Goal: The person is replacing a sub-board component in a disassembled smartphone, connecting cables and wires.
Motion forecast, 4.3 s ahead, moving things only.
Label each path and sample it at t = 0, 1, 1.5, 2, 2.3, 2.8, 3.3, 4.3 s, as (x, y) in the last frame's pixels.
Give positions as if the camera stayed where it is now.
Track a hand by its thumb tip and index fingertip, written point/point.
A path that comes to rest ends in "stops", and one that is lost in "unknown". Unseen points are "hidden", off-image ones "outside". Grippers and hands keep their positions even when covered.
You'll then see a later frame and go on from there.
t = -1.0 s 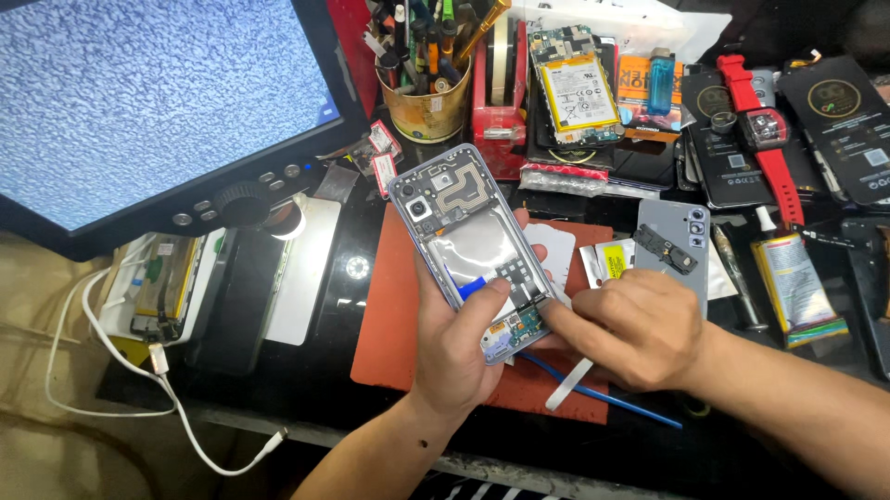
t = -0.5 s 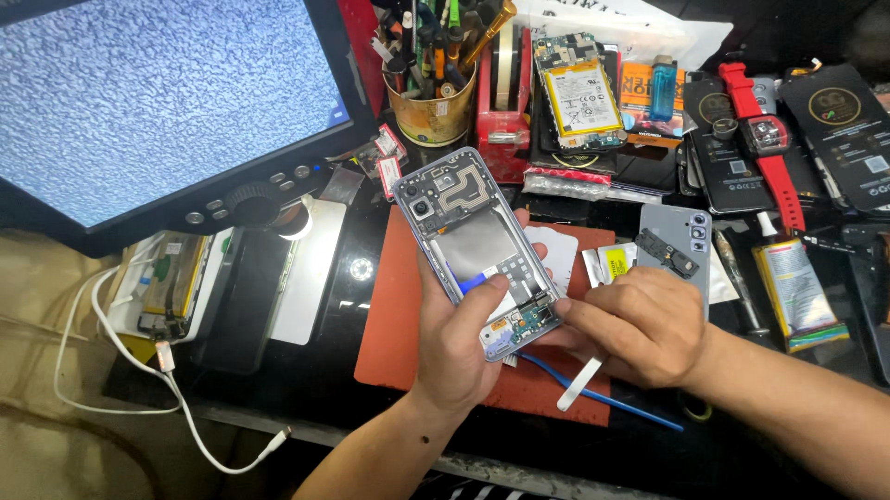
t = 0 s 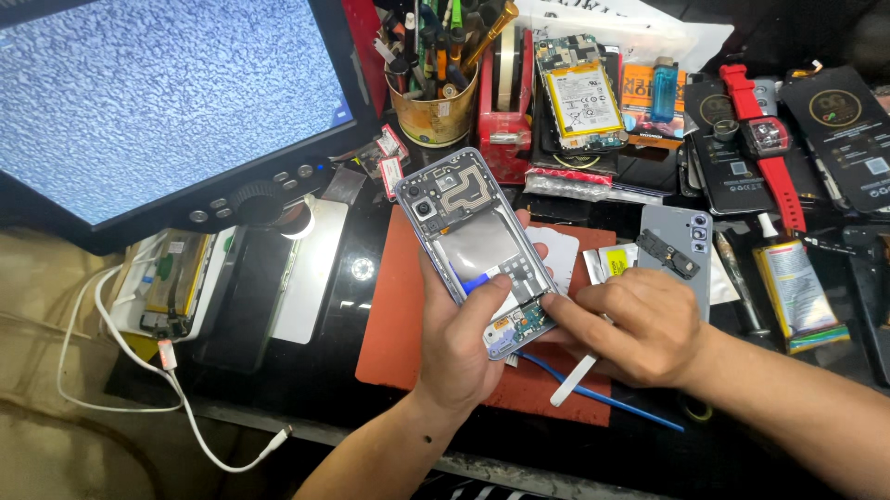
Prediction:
disassembled smartphone: (477, 253) (476, 252) (474, 252) (470, 251) (471, 253) (467, 252) (471, 247) (402, 298)
flat silver pry tool: (573, 379) (562, 390) (550, 385) (555, 382) (573, 377) (564, 374) (554, 386) hidden
left hand: (506, 278)/(472, 210) (498, 274)/(467, 217) (497, 273)/(462, 217) (491, 270)/(459, 215) (494, 270)/(466, 219) (485, 271)/(456, 212) (482, 260)/(458, 211) (396, 375)/(361, 293)
right hand: (549, 337)/(549, 298) (553, 333)/(533, 305) (554, 327)/(527, 306) (550, 323)/(530, 298) (562, 333)/(549, 296) (536, 332)/(542, 293) (552, 335)/(519, 317) (453, 372)/(461, 342)

